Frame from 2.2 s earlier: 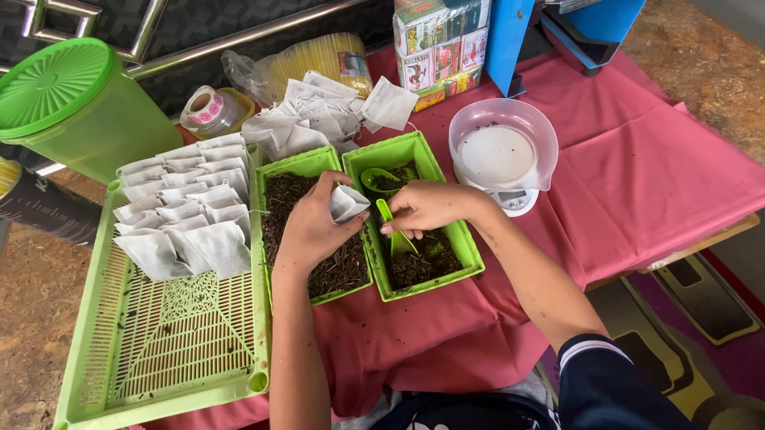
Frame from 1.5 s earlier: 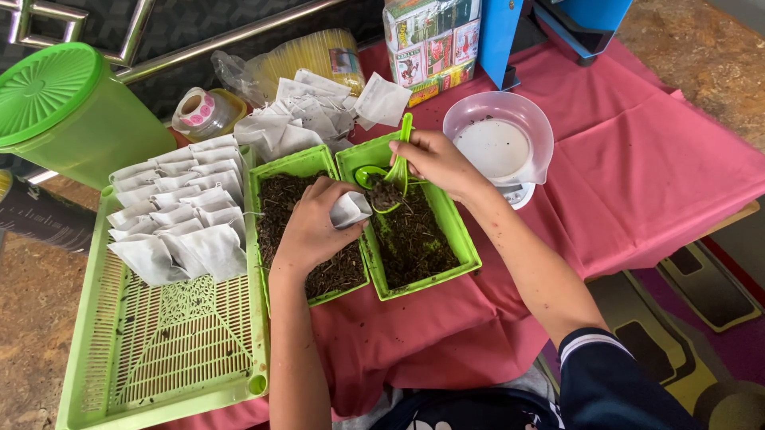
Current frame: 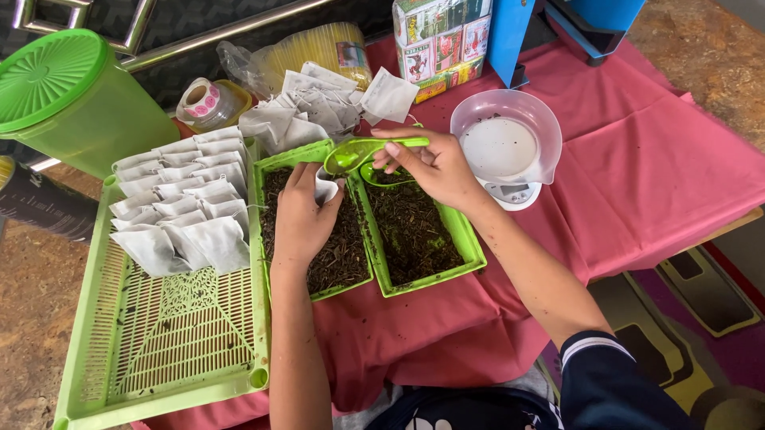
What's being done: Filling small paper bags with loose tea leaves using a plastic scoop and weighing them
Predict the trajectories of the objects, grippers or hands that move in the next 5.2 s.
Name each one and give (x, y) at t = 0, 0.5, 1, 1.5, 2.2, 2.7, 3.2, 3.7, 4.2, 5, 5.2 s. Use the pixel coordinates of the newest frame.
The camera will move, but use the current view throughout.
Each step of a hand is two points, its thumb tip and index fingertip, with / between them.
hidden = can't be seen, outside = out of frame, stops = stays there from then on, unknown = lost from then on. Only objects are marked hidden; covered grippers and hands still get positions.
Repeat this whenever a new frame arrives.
green plastic scoop: (356, 153) (395, 175) (392, 232) (392, 232) (388, 230) (383, 191) (389, 177) (394, 182) (385, 186) (364, 171) (368, 171)
green plastic scoop: (384, 177) (384, 177) (383, 176) (388, 177) (420, 217) (420, 217) (420, 217) (420, 217) (396, 195) (378, 185) (374, 182)
left hand: (336, 179)/(325, 157) (324, 169)/(324, 151) stops
right hand: (389, 151)/(375, 133) (393, 147)/(392, 150) (407, 193)/(421, 184) (391, 156)/(398, 148) (376, 199)/(377, 198) (382, 168)/(382, 165) (386, 157)/(389, 152) (390, 141)/(392, 147) (384, 152)/(388, 156) (369, 185)/(373, 178) (367, 193)/(366, 186)

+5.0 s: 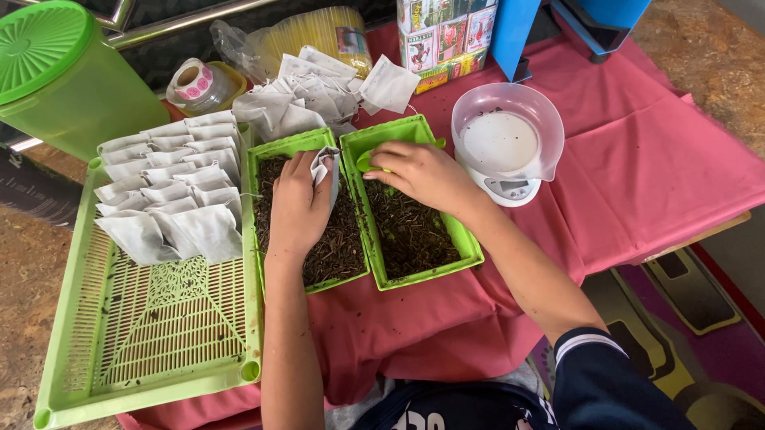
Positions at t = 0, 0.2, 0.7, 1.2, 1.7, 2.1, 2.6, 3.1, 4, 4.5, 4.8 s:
small white paper tea bag: (325, 170) (326, 170) (324, 168) (340, 179) (352, 189) (360, 198) (336, 181) (335, 175) (337, 185) (341, 183) (361, 169)
green plastic scoop: (372, 160) (377, 161) (392, 162) (412, 164) (412, 164) (412, 164) (412, 164) (412, 164) (412, 164) hidden hidden
green plastic scoop: (390, 175) (385, 173) (405, 196) (404, 228) (416, 208) (408, 169) (359, 143) (397, 162) (417, 214) (432, 221) (432, 221)
left hand: (323, 163)/(328, 154) (324, 162)/(329, 155) (320, 158)/(329, 150) (352, 185)/(343, 167) (363, 206)/(358, 175) (367, 215)/(371, 181) (352, 187)/(333, 165) (336, 180)/(326, 169) (313, 176)/(324, 158) (326, 177)/(344, 156) (332, 176)/(338, 152)
right hand: (370, 175)/(374, 169) (368, 184)/(367, 176) (384, 166)/(388, 175) (368, 189)/(392, 208) (397, 136)/(399, 164) (425, 97)/(422, 132) (393, 142)/(375, 126) (406, 129)/(401, 135) (388, 173)/(390, 185) (363, 209)/(357, 177) (374, 193)/(372, 178)

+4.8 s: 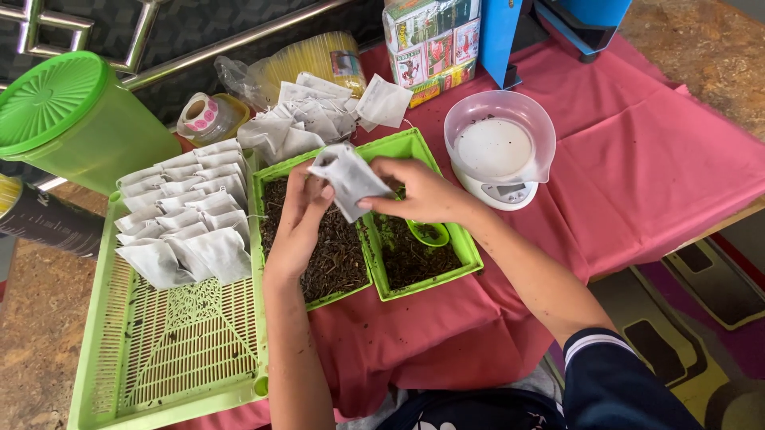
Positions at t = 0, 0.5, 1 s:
green plastic scoop: (426, 229) (426, 229) (415, 215)
left hand: (324, 191)/(329, 168) (352, 194)/(347, 178) (326, 196)/(325, 167)
right hand: (366, 204)/(363, 189) (366, 200)/(357, 163) (373, 198)/(371, 186)

